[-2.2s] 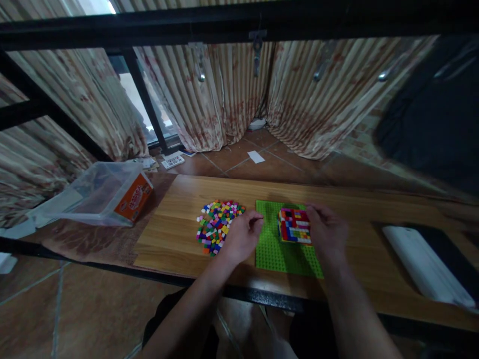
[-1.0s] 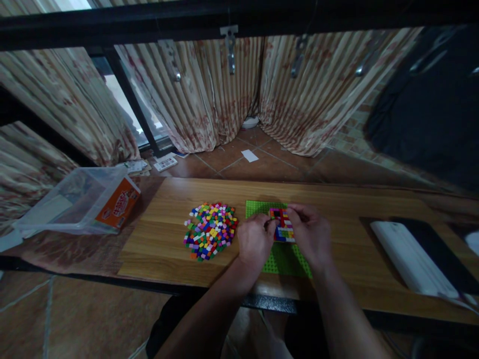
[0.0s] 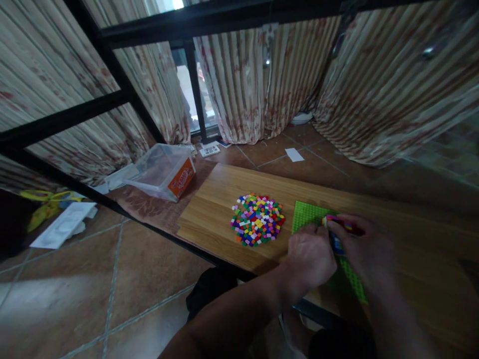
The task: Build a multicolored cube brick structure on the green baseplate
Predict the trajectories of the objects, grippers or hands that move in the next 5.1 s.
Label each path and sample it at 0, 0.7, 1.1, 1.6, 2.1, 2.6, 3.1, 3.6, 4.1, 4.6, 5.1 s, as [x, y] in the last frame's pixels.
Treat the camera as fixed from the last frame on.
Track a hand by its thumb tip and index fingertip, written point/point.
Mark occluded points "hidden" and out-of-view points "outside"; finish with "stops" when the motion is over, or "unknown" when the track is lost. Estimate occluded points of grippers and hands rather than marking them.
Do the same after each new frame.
left hand: [329, 244]/[327, 236] [233, 210]/[243, 205] [236, 213]/[243, 211] [269, 207]/[274, 209] [331, 222]/[323, 228] [320, 224]/[323, 224] [325, 236]/[328, 226] [326, 237]/[330, 228] stops

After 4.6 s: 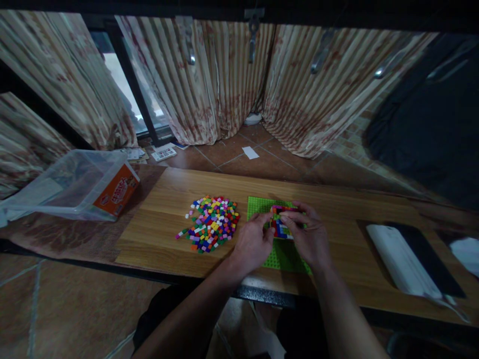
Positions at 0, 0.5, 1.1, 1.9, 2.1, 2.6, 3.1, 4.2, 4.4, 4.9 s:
left hand: [272, 229]/[276, 217] [273, 231]/[277, 217] [274, 233]/[281, 218] [274, 218]/[277, 220] [279, 216]/[278, 220] [280, 215]/[277, 218] [276, 223]/[276, 218] stops
right hand: [284, 216]/[280, 215] [284, 216]/[281, 215] [286, 215]/[280, 217] [286, 214]/[278, 217] [285, 215]/[277, 217] [284, 217]/[278, 216] [284, 216]/[278, 218] [284, 216]/[279, 219] [292, 213]/[288, 215] [292, 218]/[291, 220]

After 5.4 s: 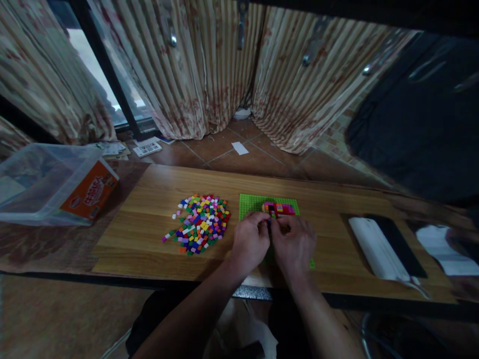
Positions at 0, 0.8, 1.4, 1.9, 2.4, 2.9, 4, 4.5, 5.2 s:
left hand: [264, 224]/[274, 221] [269, 227]/[275, 218] [276, 230]/[276, 217] [279, 234]/[274, 215] [279, 237]/[273, 216] [246, 209]/[248, 202] [185, 195]/[188, 192] [220, 204]/[222, 202] [262, 231]/[263, 214]
right hand: [275, 219]/[276, 225] [276, 221]/[274, 221] [277, 220]/[272, 222] [280, 219]/[278, 219] [277, 218]/[275, 219] [284, 216]/[282, 216] [215, 237]/[212, 239] [269, 215]/[263, 209] [273, 214]/[268, 215]

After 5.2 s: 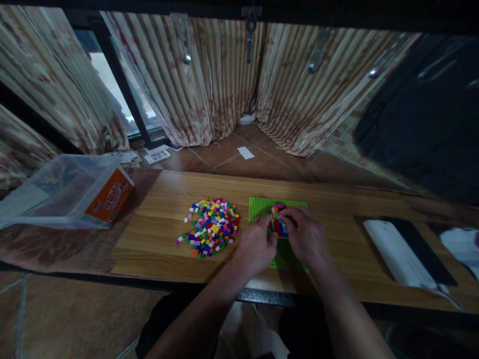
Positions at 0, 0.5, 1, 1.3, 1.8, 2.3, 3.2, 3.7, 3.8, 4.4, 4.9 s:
small pink brick: [180, 238] [180, 238] [180, 238] [180, 238] [180, 238] [180, 238] [180, 238] [180, 238] [180, 238] [177, 243] [213, 210]
left hand: [273, 234]/[274, 217] [275, 236]/[278, 219] [275, 229]/[278, 220] [277, 219]/[277, 217] [277, 220]/[278, 221] [274, 226]/[279, 223] [275, 226]/[278, 226] [272, 228]/[277, 226] [263, 221]/[270, 218] [137, 194]/[138, 191] [207, 206]/[211, 211]
right hand: [284, 216]/[279, 218] [285, 217]/[279, 222] [284, 216]/[278, 220] [292, 214]/[288, 215] [286, 215]/[279, 218] [284, 215]/[277, 221] [285, 212]/[284, 217] [285, 214]/[283, 217] [277, 217]/[276, 218] [180, 243]/[177, 247] [213, 214]/[207, 211]

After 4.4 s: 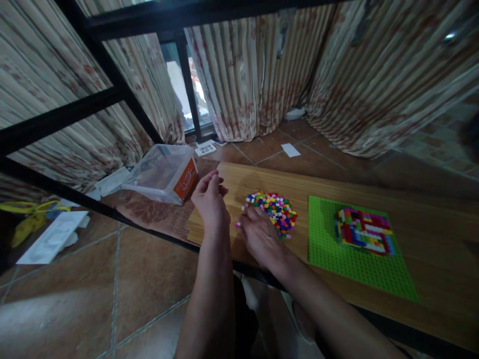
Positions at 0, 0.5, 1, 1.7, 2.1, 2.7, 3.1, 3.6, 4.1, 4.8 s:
small pink brick: [238, 224] [283, 199] hidden hidden hidden hidden hidden hidden hidden hidden
small white brick: hidden hidden [327, 202] [333, 215] [349, 224] [353, 224] [354, 226] [355, 224] [353, 215] [346, 220]
left hand: [220, 176]/[219, 173] [279, 194]/[279, 200] [330, 201]/[327, 209] [333, 214]/[333, 221] [347, 222]/[349, 227] [350, 222]/[352, 228] [351, 223]/[352, 230] [353, 222]/[354, 226] [361, 215]/[353, 216] [333, 231]/[339, 222]
right hand: [241, 225]/[236, 228] [283, 202]/[276, 199] [331, 205]/[325, 204] [399, 218]/[383, 215] [360, 224]/[349, 225] [366, 219]/[360, 223] [363, 219]/[358, 224] [367, 217]/[359, 221] [357, 215]/[347, 215] [357, 221]/[350, 223]

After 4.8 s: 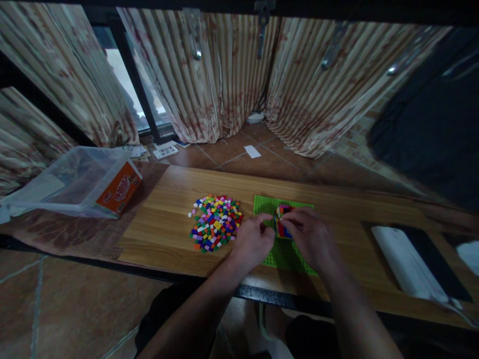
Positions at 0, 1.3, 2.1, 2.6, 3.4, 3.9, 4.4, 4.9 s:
left hand: [269, 230]/[275, 221] [279, 243]/[283, 223] [275, 225]/[276, 214] [284, 224]/[283, 214] [282, 235]/[283, 221] [282, 237]/[283, 222] [285, 241]/[282, 222] [281, 236]/[279, 219]
right hand: [285, 219]/[281, 221] [284, 213]/[287, 221] [309, 212]/[302, 214] [288, 222]/[281, 224] [298, 222]/[293, 221] [301, 221]/[298, 221] [297, 220]/[298, 219] [307, 215]/[303, 217]

